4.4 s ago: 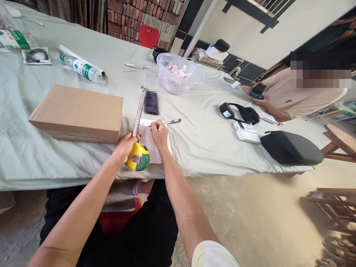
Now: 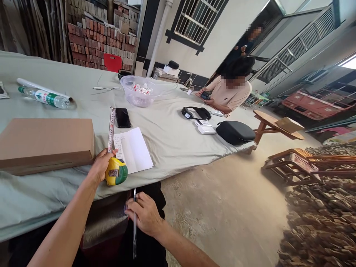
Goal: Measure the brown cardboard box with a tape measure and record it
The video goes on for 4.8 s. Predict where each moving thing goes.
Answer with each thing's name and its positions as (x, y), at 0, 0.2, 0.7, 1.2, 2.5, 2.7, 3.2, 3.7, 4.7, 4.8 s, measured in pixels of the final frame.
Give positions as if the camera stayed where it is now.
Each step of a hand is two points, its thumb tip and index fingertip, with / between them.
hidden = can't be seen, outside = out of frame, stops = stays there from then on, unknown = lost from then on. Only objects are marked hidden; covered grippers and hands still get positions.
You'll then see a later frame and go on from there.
yellow and green tape measure: (116, 171) (117, 171) (115, 172) (95, 219) outside outside outside outside outside outside
pen: (135, 224) (150, 210) (147, 207) (148, 201) (89, 178) (89, 189) (87, 199) (88, 202) (87, 190) (87, 184)
brown cardboard box: (47, 145) (47, 145) (47, 145) (47, 145) (34, 178) (27, 183) (30, 181) (29, 183) (33, 181) (36, 177)
left hand: (116, 155)/(115, 154) (116, 155)/(116, 153) (113, 154)/(115, 154) (95, 185)/(101, 185) (62, 244)/(71, 240) (65, 255)/(73, 251) outside/(68, 256) outside outside/(64, 263) outside/(59, 261)
right hand: (127, 209)/(128, 208) (145, 193)/(146, 196) (145, 194)/(143, 196) (138, 181)/(137, 182) (71, 181)/(86, 145) (75, 189)/(81, 167) (75, 195)/(73, 186) (75, 197)/(72, 192) (72, 190)/(72, 173) (72, 185)/(72, 165)

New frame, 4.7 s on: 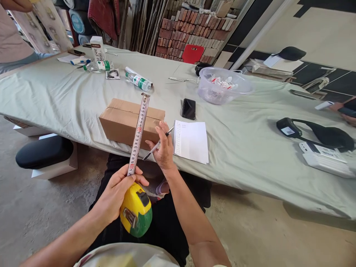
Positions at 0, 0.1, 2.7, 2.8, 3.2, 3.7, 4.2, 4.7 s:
yellow and green tape measure: (136, 211) (133, 206) (117, 188) (116, 187) (118, 188) (99, 176) (80, 132) (85, 129)
pen: (158, 144) (159, 141) (163, 112) (163, 113) (164, 113) (165, 113) (165, 116) (167, 116)
brown cardboard box: (132, 125) (133, 123) (135, 114) (134, 114) (135, 114) (136, 113) (136, 114) (137, 116)
left hand: (138, 173)/(139, 173) (136, 171)/(137, 171) (125, 167)/(127, 167) (125, 167)/(127, 167) (125, 167)/(127, 167) (118, 164)/(122, 168) (100, 128)/(108, 128) (100, 125)/(108, 121)
right hand: (148, 141)/(156, 127) (149, 137)/(156, 122) (156, 107)/(159, 104) (156, 107)/(159, 103) unknown

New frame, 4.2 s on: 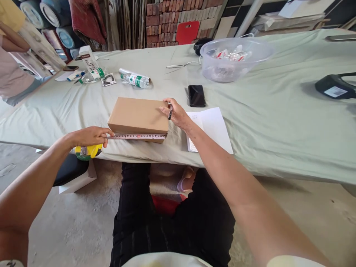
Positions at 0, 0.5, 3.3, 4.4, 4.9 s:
yellow and green tape measure: (88, 150) (92, 146) (117, 159) (183, 142) (182, 143)
pen: (170, 113) (172, 113) (257, 146) (231, 115) (234, 101)
left hand: (106, 142)/(114, 139) (105, 138)/(112, 132) (134, 144)/(130, 149) (196, 127)/(191, 127) (195, 125)/(190, 128)
right hand: (159, 108)/(163, 102) (159, 110)/(162, 104) (231, 131)/(223, 131) (216, 114)/(215, 113) (215, 94)/(215, 92)

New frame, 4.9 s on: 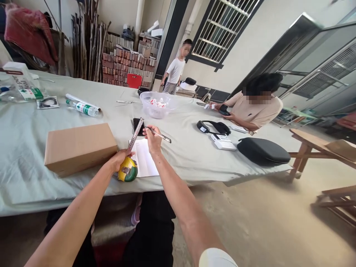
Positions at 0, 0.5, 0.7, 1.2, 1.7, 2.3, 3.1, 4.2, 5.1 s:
pen: (159, 134) (153, 137) (153, 139) stops
right hand: (147, 128)/(147, 127) (143, 138)/(142, 141) (142, 141)/(142, 144) stops

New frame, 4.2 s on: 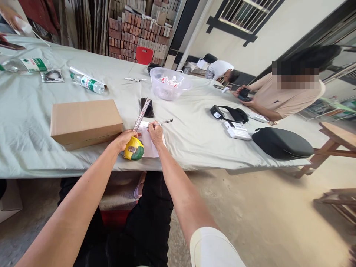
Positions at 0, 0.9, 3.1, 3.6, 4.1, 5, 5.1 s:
yellow and green tape measure: (133, 148) (134, 148) (135, 147) (134, 147) (134, 149) (45, 190) (50, 185)
pen: (160, 124) (160, 123) hidden hidden (235, 41) (136, 136) (134, 132)
left hand: (139, 136)/(139, 135) (140, 136)/(138, 135) (141, 135)/(139, 134) (140, 136)/(139, 134) (142, 134)/(139, 135) (34, 167)/(37, 171) (38, 161)/(41, 166)

